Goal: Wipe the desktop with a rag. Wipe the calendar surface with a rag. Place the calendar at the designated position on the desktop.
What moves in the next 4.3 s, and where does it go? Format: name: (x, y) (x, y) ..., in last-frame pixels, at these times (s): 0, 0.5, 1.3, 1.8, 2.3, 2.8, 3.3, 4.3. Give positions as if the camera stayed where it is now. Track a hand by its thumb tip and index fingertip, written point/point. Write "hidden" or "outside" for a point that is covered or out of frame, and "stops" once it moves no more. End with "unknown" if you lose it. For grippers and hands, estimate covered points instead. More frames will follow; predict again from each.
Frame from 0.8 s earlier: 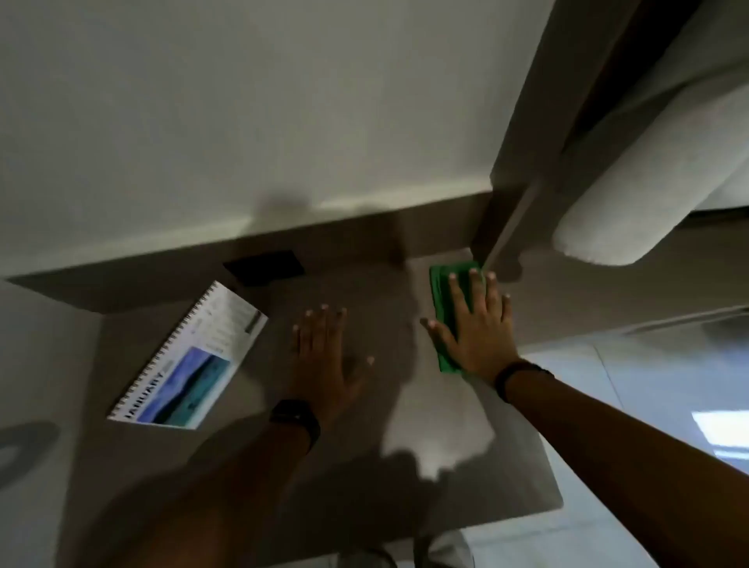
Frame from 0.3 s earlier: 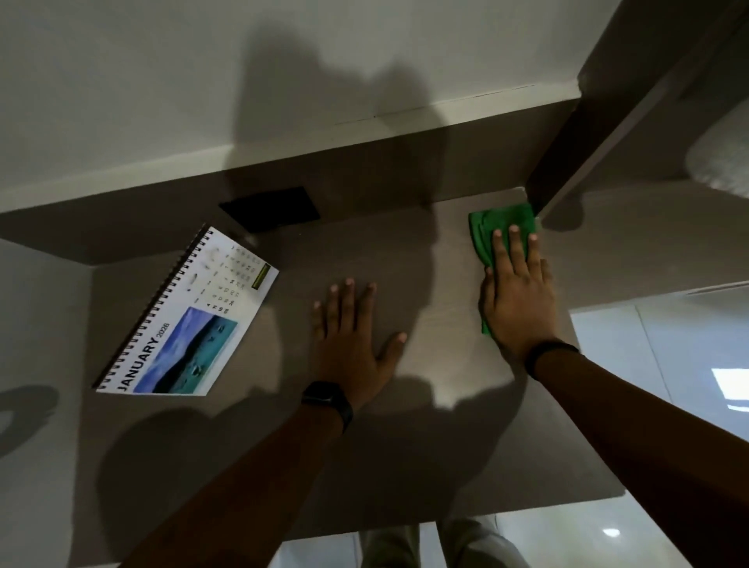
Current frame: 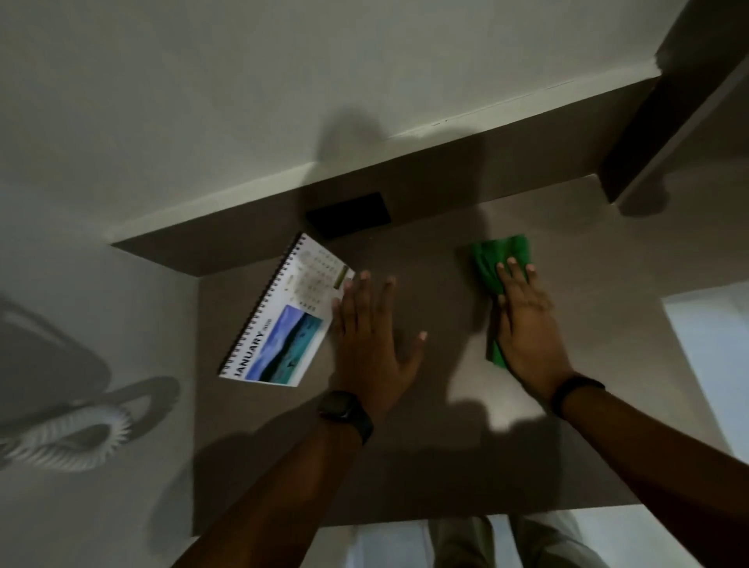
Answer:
green rag: (504, 293) (330, 288) (326, 289) (304, 297) (304, 311) (327, 305) (535, 253) (577, 257)
left hand: (422, 332)/(385, 279) (289, 344)/(261, 281) (286, 347)/(268, 284) (285, 346)/(264, 283) (285, 347)/(262, 284) (285, 346)/(262, 282) (435, 301)/(399, 240) (319, 376)/(289, 383)
right hand: (504, 303)/(504, 267) (323, 299)/(336, 259) (316, 311)/(324, 263) (301, 322)/(301, 278) (302, 339)/(301, 294) (317, 324)/(322, 279) (536, 278)/(536, 222) (383, 278)/(368, 251)

